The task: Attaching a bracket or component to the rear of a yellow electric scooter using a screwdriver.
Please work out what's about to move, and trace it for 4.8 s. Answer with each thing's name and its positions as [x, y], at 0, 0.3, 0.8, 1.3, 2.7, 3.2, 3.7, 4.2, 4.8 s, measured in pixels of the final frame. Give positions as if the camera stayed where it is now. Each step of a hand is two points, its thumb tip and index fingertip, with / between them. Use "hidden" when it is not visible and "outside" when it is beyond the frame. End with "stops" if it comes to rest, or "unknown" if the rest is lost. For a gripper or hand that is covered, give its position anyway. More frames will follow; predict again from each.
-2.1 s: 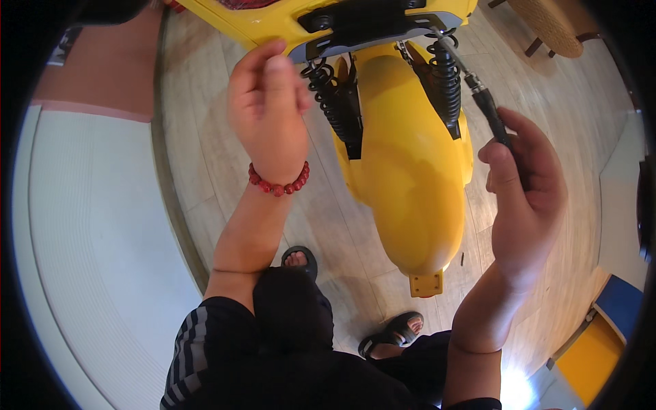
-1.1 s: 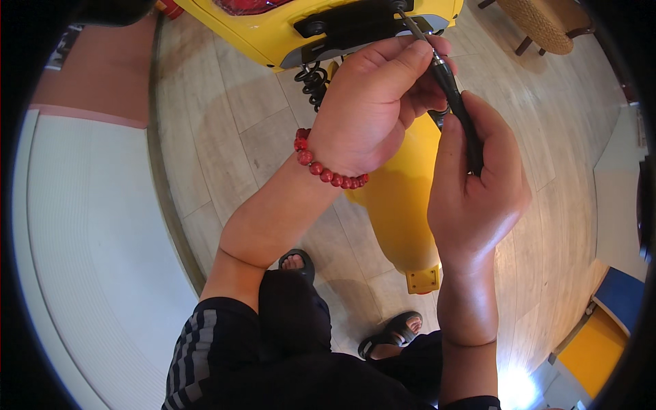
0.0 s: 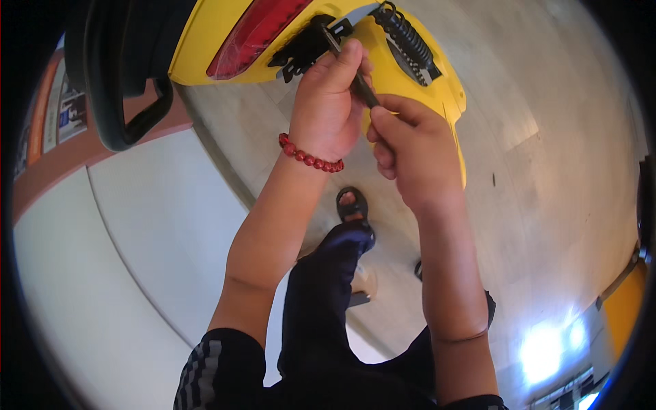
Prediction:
black-handled screwdriver: [361, 86] [368, 76] [362, 100] [338, 105] [366, 101] [375, 96] [363, 101] [368, 99] [375, 92]
left hand: [347, 44]/[366, 51] [363, 44]/[381, 43] [364, 67]/[374, 68] [331, 72]/[343, 70] [357, 71]/[369, 75] [363, 69]/[370, 72] [354, 66]/[363, 74] [358, 68]/[367, 70] [363, 64]/[369, 70]
right hand: [377, 112]/[371, 111] [397, 99]/[384, 110] [369, 124]/[374, 125] [344, 123]/[336, 130] [389, 125]/[388, 136] [376, 138]/[385, 134] [399, 129]/[393, 131] [408, 120]/[392, 126] [389, 129]/[384, 125]

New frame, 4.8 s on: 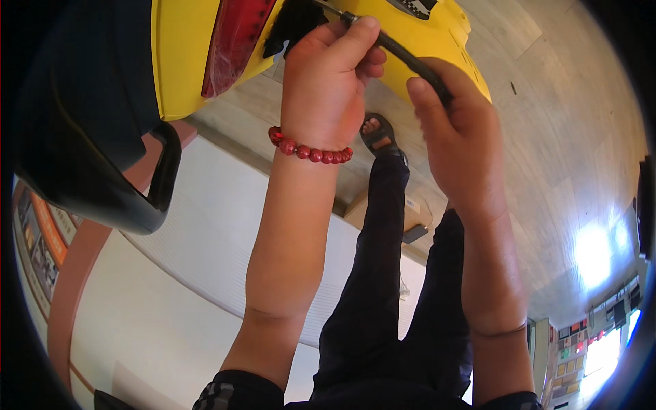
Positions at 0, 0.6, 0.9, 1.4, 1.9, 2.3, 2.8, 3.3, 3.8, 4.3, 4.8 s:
black-handled screwdriver: [390, 44] [391, 55] [389, 49] [380, 43] [379, 53] [380, 46] [379, 47] [390, 50] [388, 77] [354, 96] [352, 92]
left hand: [367, 19]/[374, 23] [371, 16]/[382, 22] [353, 17]/[372, 20] [357, 23]/[371, 19] [358, 21]/[365, 28] [357, 16]/[374, 26] [360, 14]/[375, 27] [368, 12]/[376, 22] [374, 42]/[383, 46] [330, 82]/[348, 66] [332, 76]/[344, 62]
right hand: [420, 80]/[408, 74] [431, 67]/[408, 72] [413, 77]/[407, 70] [402, 62]/[413, 92] [392, 60]/[385, 82] [389, 63]/[410, 84] [391, 63]/[402, 78] [403, 66]/[415, 87] [402, 99]/[380, 106] [374, 126]/[375, 118] [370, 120]/[370, 110]

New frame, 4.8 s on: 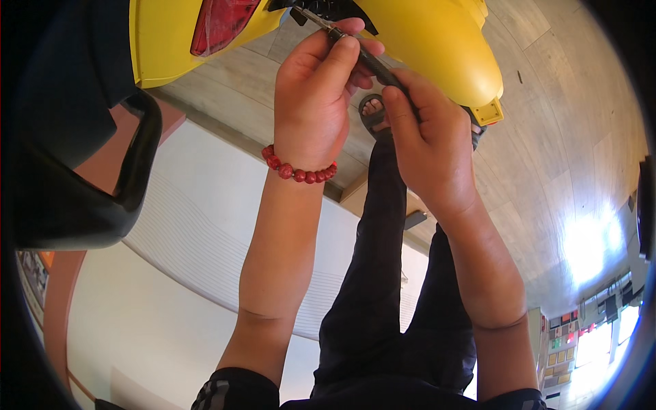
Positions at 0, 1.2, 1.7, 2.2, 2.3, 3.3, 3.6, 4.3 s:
black-handled screwdriver: [370, 63] [358, 68] [360, 71] [363, 62] [362, 59] [364, 71] [362, 68] [362, 64]
left hand: [348, 42]/[362, 27] [332, 36]/[348, 23] [345, 39]/[357, 31] [344, 35]/[360, 25] [338, 34]/[355, 26] [355, 34]/[352, 43] [353, 32]/[358, 38] [340, 28]/[358, 25]
right hand: [389, 96]/[389, 85] [397, 82]/[369, 95] [385, 87]/[379, 97] [372, 90]/[381, 97] [387, 74]/[377, 106] [395, 94]/[379, 102] [388, 90]/[383, 98] [400, 88]/[371, 103]

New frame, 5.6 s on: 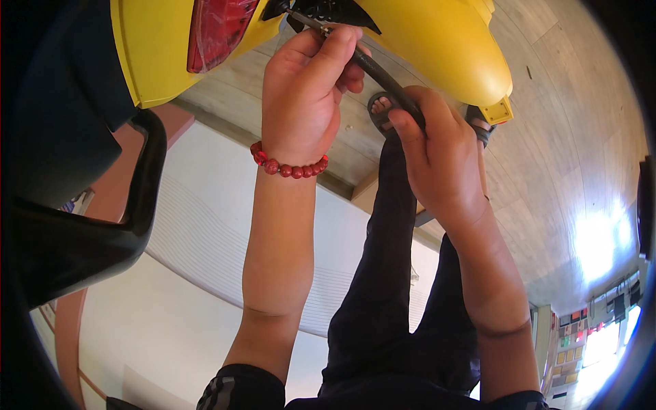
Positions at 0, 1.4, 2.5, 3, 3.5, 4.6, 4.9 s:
black-handled screwdriver: [367, 65] [356, 72] [361, 61] [357, 64] [355, 73] [350, 66] [353, 68]
left hand: [338, 34]/[361, 32] [336, 33]/[353, 34] [329, 32]/[356, 29] [325, 31]/[353, 33] [340, 32]/[350, 37] [326, 34]/[346, 39] [335, 32]/[350, 44]
right hand: [393, 112]/[408, 100] [401, 114]/[410, 101] [442, 74]/[387, 87] [393, 92]/[367, 114] [389, 97]/[388, 87] [357, 90]/[381, 108] [381, 64]/[372, 105]

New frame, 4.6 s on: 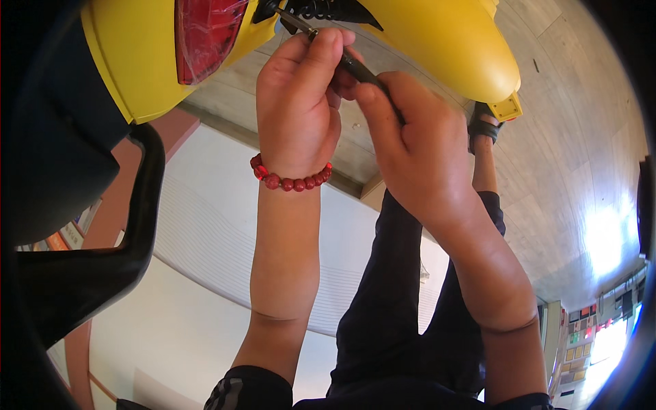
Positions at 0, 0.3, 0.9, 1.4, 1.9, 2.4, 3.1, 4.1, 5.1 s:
black-handled screwdriver: [353, 66] [356, 68] [349, 67] [340, 60] [341, 66] [348, 41] [347, 48] [340, 60] [397, 231]
left hand: [325, 33]/[347, 37] [335, 29]/[352, 42] [326, 33]/[347, 44] [317, 41]/[347, 45] [309, 42]/[343, 42] [320, 31]/[354, 31] [323, 32]/[350, 38] [318, 34]/[339, 44] [402, 203]/[403, 221]
right hand: [362, 91]/[388, 108] [386, 63]/[379, 107] [369, 86]/[371, 111] [365, 79]/[379, 114] [371, 81]/[360, 108] [370, 54]/[376, 89] [373, 46]/[379, 89] [355, 44]/[379, 94] [510, 149]/[507, 154]

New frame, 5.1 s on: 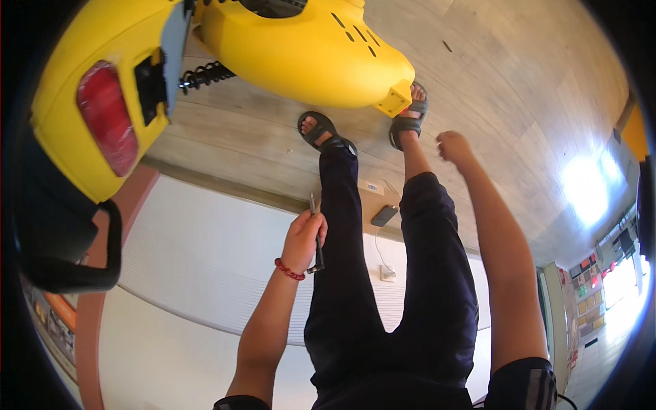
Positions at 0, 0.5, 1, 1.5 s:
black-handled screwdriver: [318, 240] [326, 211] [339, 212] [341, 201]
small dark screwdriver bit: [447, 46] [447, 46] [449, 40] [455, 80]
left hand: [318, 215]/[321, 230] [332, 218]/[336, 225] [344, 218]/[348, 224] [346, 204]/[350, 213]
right hand: [438, 136]/[437, 142] [459, 45]/[469, 40] [453, 48]/[458, 41] [447, 90]/[453, 83]

